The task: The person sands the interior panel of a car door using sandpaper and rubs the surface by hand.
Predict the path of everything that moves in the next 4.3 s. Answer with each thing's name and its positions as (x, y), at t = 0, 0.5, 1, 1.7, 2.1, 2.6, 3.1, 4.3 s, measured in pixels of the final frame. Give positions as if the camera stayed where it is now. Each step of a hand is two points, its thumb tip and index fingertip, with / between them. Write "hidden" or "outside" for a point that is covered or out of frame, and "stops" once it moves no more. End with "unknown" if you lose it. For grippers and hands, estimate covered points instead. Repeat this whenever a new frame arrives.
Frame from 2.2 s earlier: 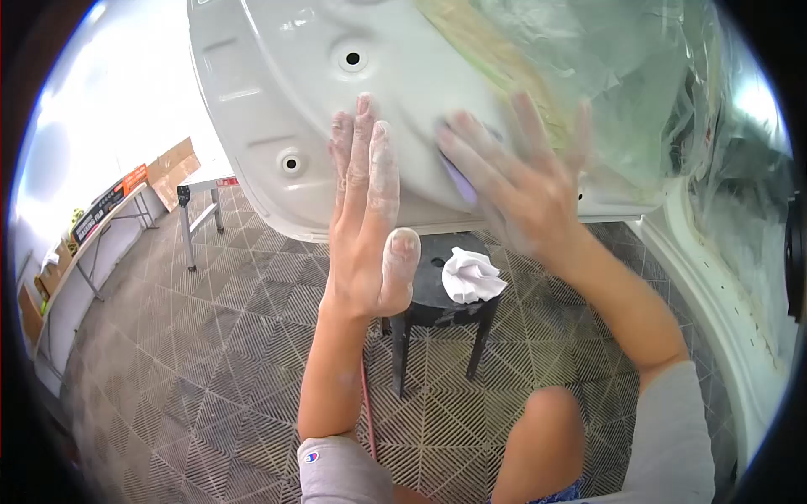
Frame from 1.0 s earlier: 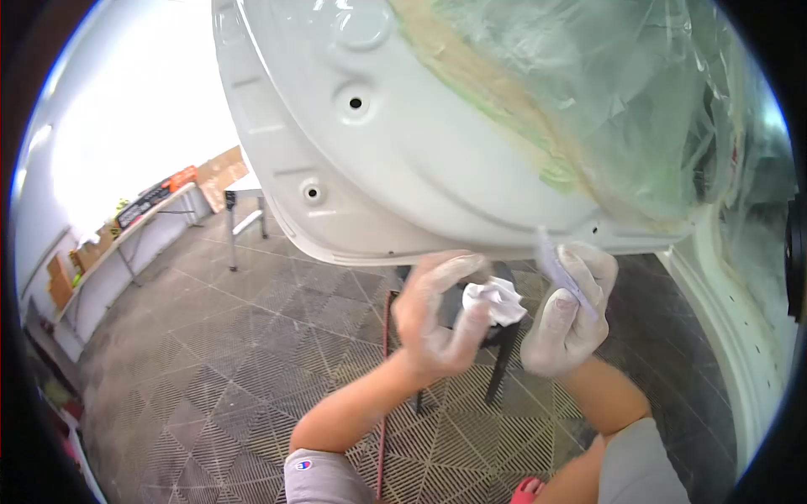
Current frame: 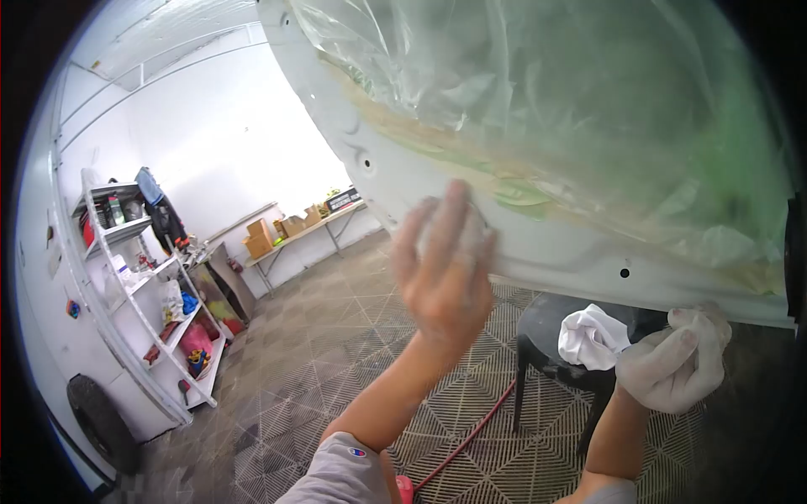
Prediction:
purple sandpaper piece: (464, 224) (447, 199) (459, 205) (477, 212) (468, 215) (398, 156) (383, 153) (464, 220)
left hand: (466, 221)/(459, 192) (460, 211)/(460, 193) (416, 168)/(408, 143) (480, 224)/(478, 191) (477, 233)/(487, 208) (404, 177)/(411, 152) (393, 173)/(401, 151) (472, 239)/(447, 204)
right hand: (695, 329)/(704, 318) (696, 329)/(704, 313) (691, 339)/(703, 318) (675, 341)/(687, 319) (679, 331)/(688, 312) (681, 327)/(693, 308) (680, 327)/(691, 309) (640, 312)/(651, 303)

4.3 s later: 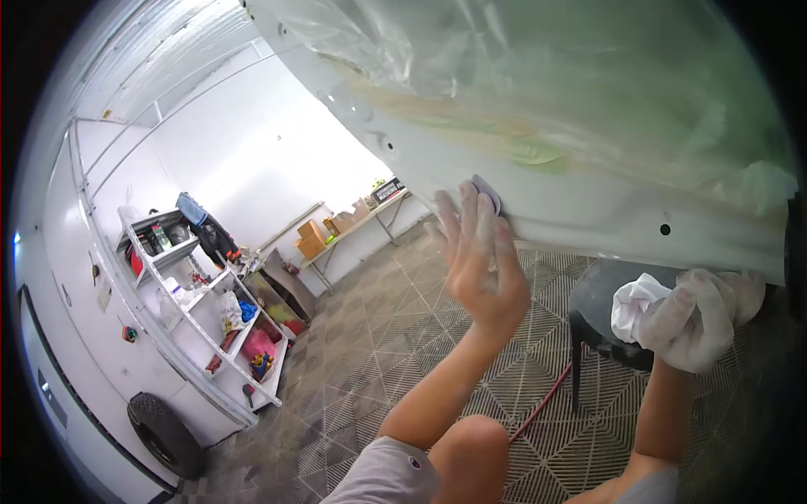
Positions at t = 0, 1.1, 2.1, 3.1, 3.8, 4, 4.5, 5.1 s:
purple sandpaper piece: (485, 199) (408, 186) (539, 215) (533, 208) (499, 195) (509, 211) (512, 222) (574, 228)
left hand: (497, 218)/(464, 184) (421, 194)/(403, 172) (532, 231)/(539, 203) (551, 225)/(564, 220) (516, 209)/(518, 213) (528, 229)/(527, 228) (533, 231)/(531, 239) (592, 245)/(594, 251)
right hand: (688, 290)/(699, 279) (704, 276)/(712, 265) (684, 284)/(694, 279) (694, 280)/(710, 280) (686, 285)/(699, 271) (687, 278)/(706, 266) (692, 280)/(709, 283) (685, 270)/(706, 278)

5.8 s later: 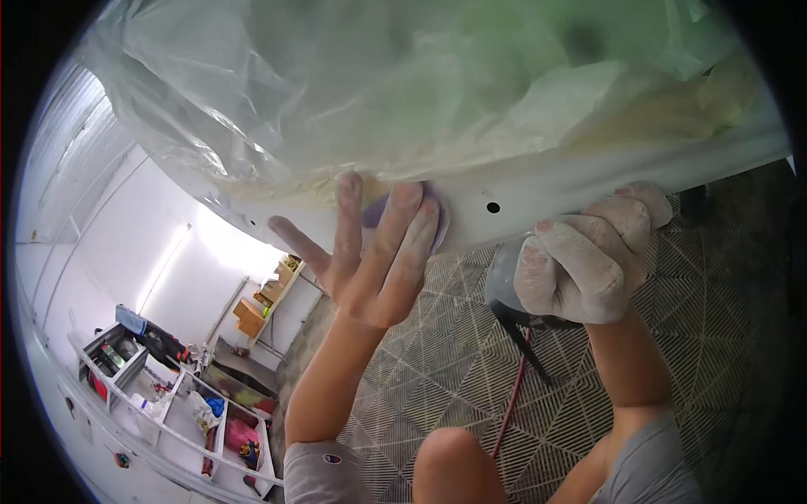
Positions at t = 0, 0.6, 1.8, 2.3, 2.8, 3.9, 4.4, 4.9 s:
purple sandpaper piece: (406, 214) (372, 232) (400, 232) (330, 242) (322, 231) (268, 234) (366, 270) (403, 266)
left hand: (424, 227)/(428, 217) (394, 238)/(400, 227) (398, 248)/(417, 237) (339, 248)/(345, 224) (321, 245)/(327, 219) (283, 244)/(275, 223) (380, 280)/(372, 260) (405, 279)/(412, 255)
right hand: (541, 235)/(539, 239) (535, 246)/(544, 234) (525, 239)/(532, 230) (498, 235)/(499, 225) (496, 241)/(495, 230) (507, 245)/(504, 235) (503, 246)/(504, 236) (498, 246)/(495, 239)

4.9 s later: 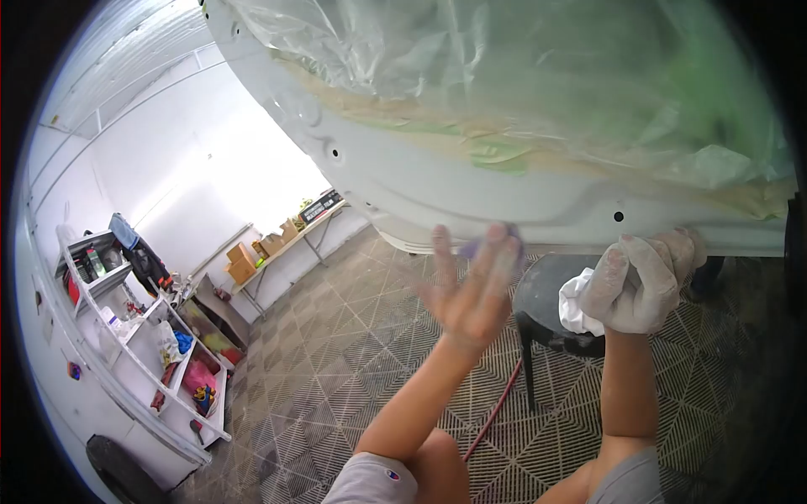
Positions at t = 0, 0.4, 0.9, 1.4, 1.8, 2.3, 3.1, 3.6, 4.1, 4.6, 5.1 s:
purple sandpaper piece: (492, 246) (437, 217) (553, 313) (669, 271) (465, 228) (475, 217) (466, 199) (437, 174) (336, 133) (357, 149) (378, 164)
left hand: (488, 259)/(507, 237) (442, 226)/(448, 202) (517, 330)/(541, 309) (566, 269)/(567, 201) (359, 211)/(319, 180) (487, 229)/(476, 180) (374, 196)/(335, 163) (355, 215)/(330, 186) (373, 223)/(350, 185) (364, 240)/(348, 206) (350, 242)/(340, 212)
right hand: (615, 247)/(627, 238) (621, 246)/(632, 239) (545, 320)/(553, 311) (657, 267)/(688, 264) (449, 218)/(474, 170) (467, 219)/(483, 190) (472, 213)/(451, 188) (443, 204)/(434, 169) (353, 152)/(327, 125) (362, 154)/(329, 126) (397, 190)/(363, 155)

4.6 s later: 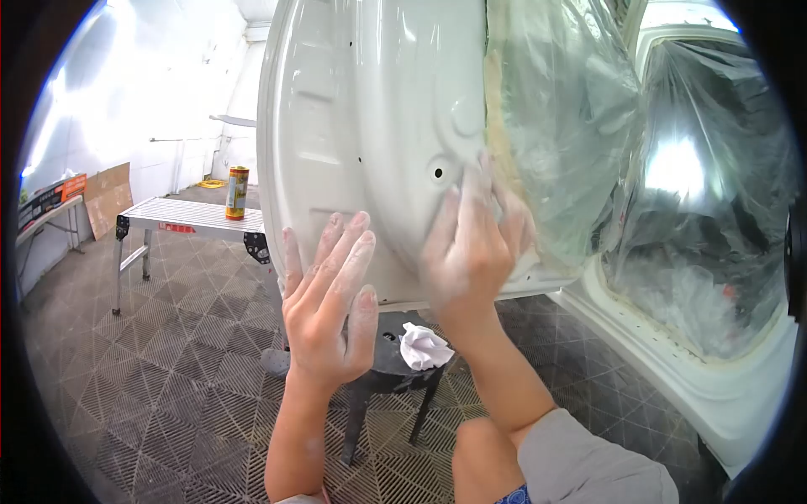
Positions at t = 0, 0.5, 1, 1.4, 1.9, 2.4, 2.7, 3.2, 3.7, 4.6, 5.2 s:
purple sandpaper piece: (455, 186) (450, 210) (464, 207) (461, 169) (451, 226) (477, 273) (475, 227) (504, 279) (486, 253) (448, 186) (451, 297)
left hand: (361, 292)/(368, 237) (336, 295)/(349, 242) (339, 287)/(355, 244) (317, 287)/(335, 245) (335, 300)/(353, 265) (337, 298)/(353, 265) (352, 295)/(368, 265) (308, 299)/(341, 261) (334, 303)/(356, 280) (286, 300)/(324, 264) (280, 308)/(322, 268)
right hand: (452, 194)/(477, 154) (449, 241)/(463, 198) (447, 217)/(477, 175) (450, 189)/(479, 148) (452, 246)/(457, 202) (459, 296)/(469, 265) (456, 247)/(477, 205) (492, 289)/(509, 259) (473, 266)/(494, 231) (445, 211)/(453, 162) (443, 307)/(450, 278)

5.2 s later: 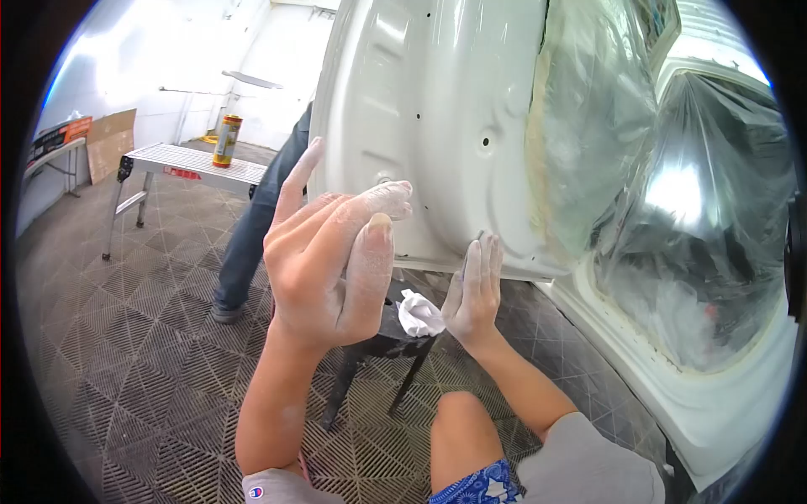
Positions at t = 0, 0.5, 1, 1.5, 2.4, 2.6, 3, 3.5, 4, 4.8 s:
purple sandpaper piece: (469, 260) (437, 309) (413, 345) (395, 370) (359, 384) (358, 394) (415, 360) (526, 278) (513, 226) (508, 152)
left hand: (366, 216)/(394, 195) (446, 213)/(466, 158) (491, 242)/(503, 197) (504, 266)/(519, 229) (497, 187)/(507, 130) (491, 293)/(514, 254) (478, 240)/(499, 195) (439, 184)/(404, 113) (368, 205)/(349, 131) (272, 236)/(268, 155)
right hand: (458, 269)/(471, 241) (462, 260)/(474, 228) (436, 347)/(432, 338) (402, 358)/(392, 361) (359, 380)/(342, 389) (354, 381)/(340, 393) (358, 395)/(345, 386) (512, 267)/(529, 259) (507, 226)/(526, 204) (505, 168)/(525, 135)

